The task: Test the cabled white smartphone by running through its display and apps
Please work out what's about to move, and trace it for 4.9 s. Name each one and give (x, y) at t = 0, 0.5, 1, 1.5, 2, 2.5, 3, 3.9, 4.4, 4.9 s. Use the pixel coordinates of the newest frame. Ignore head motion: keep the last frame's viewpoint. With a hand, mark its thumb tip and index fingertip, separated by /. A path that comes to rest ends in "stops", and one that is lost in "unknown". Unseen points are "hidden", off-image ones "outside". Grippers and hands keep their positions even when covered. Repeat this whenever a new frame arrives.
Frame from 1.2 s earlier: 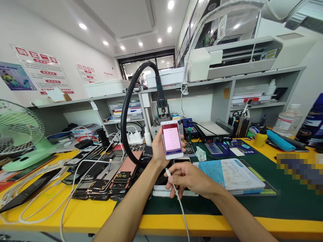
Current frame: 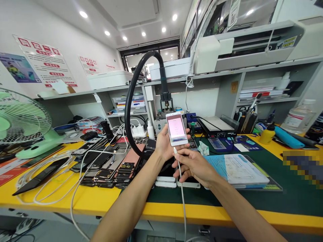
left hand: (169, 125)/(184, 124) (171, 125)/(186, 124) (171, 124)/(186, 123) (168, 123)/(185, 123) (166, 122)/(183, 124) (166, 124)/(185, 130) (165, 125)/(185, 129) (168, 125)/(188, 132) stops

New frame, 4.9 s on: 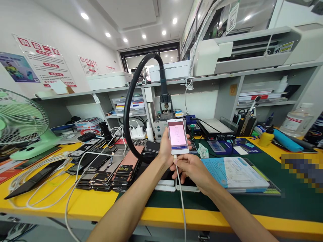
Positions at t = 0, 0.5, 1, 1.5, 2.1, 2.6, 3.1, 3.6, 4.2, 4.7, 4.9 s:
white smartphone: (178, 136) (178, 137) (178, 136) (178, 136) (180, 138) (190, 145) stops
white charging cable: (182, 197) (182, 197) (182, 197) (182, 197) (183, 196) (192, 194) stops
left hand: (168, 127)/(188, 134) (169, 128)/(188, 134) (169, 128)/(187, 134) (169, 128)/(188, 134) (172, 128)/(188, 131) (183, 134)/(200, 141) (185, 135)/(201, 141) (188, 135)/(201, 139) (187, 136)/(200, 140) (189, 136)/(202, 141) (188, 136)/(202, 141)
right hand: (173, 159)/(174, 164) (173, 160)/(174, 164) (173, 159)/(174, 164) (173, 158)/(174, 164) (196, 132)/(194, 141) (197, 142)/(193, 141) (194, 144)/(189, 138) (196, 139)/(190, 139) (195, 150)/(189, 139) (197, 139)/(190, 139) (197, 139)/(191, 140)

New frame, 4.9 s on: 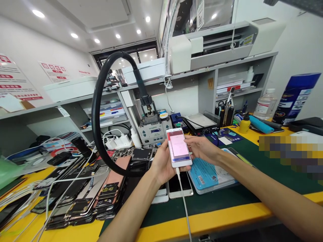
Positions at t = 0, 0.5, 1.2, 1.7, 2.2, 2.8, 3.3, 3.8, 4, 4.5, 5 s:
right hand: (183, 140)/(177, 141) (183, 146)/(175, 141) (181, 148)/(175, 141) (182, 150)/(175, 142) (182, 155)/(176, 143) (182, 144)/(176, 143) (182, 143)/(175, 144) (183, 149)/(176, 144) (184, 154)/(176, 144) (182, 149)/(175, 144) (184, 156)/(176, 145)

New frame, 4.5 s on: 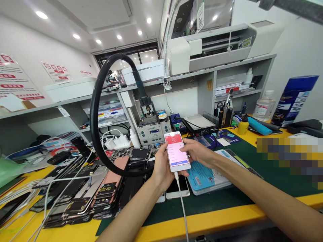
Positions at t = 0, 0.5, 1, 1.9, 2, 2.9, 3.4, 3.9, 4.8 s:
right hand: (179, 150)/(173, 145) (181, 157)/(174, 146) (180, 152)/(173, 145) (178, 157)/(173, 145) (179, 157)/(172, 146) (179, 148)/(173, 145) (180, 156)/(173, 146) (179, 157)/(173, 147) (181, 153)/(172, 145)

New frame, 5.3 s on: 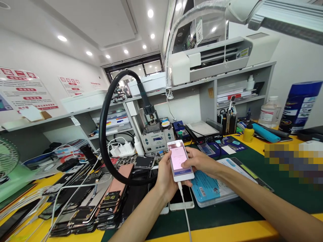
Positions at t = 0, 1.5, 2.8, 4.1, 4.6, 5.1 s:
white charging cable: (186, 210) (186, 207) (184, 205) (187, 211) (187, 218) (187, 215)
right hand: (183, 165)/(176, 153) (183, 153)/(176, 152) (183, 150)/(176, 153) (183, 160)/(176, 153) (183, 165)/(175, 154) (183, 164)/(176, 154)

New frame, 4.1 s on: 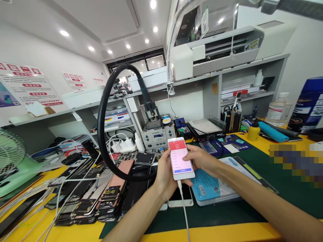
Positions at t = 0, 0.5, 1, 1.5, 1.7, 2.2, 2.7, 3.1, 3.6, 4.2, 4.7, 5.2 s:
white charging cable: (185, 210) (185, 217) (185, 214) (184, 210) (183, 206) (184, 208) (185, 224) (186, 222) (184, 218) (180, 205) (181, 208) (187, 203)
left hand: (173, 148)/(187, 150) (172, 148)/(187, 149) (172, 148)/(187, 149) (171, 149)/(188, 149) (170, 149)/(189, 150) (169, 149)/(188, 149) (170, 148)/(186, 149) (173, 149)/(186, 150) (172, 148)/(186, 149) (172, 146)/(187, 145) (175, 144)/(192, 150) (184, 148)/(190, 147)
right hand: (183, 158)/(176, 151) (182, 164)/(175, 152) (183, 163)/(176, 152) (181, 163)/(174, 151) (181, 163)/(174, 151) (181, 164)/(174, 151) (183, 167)/(174, 152) (181, 165)/(175, 153) (183, 153)/(177, 149) (190, 140)/(182, 145) (187, 140)/(181, 147) (188, 138)/(183, 144)

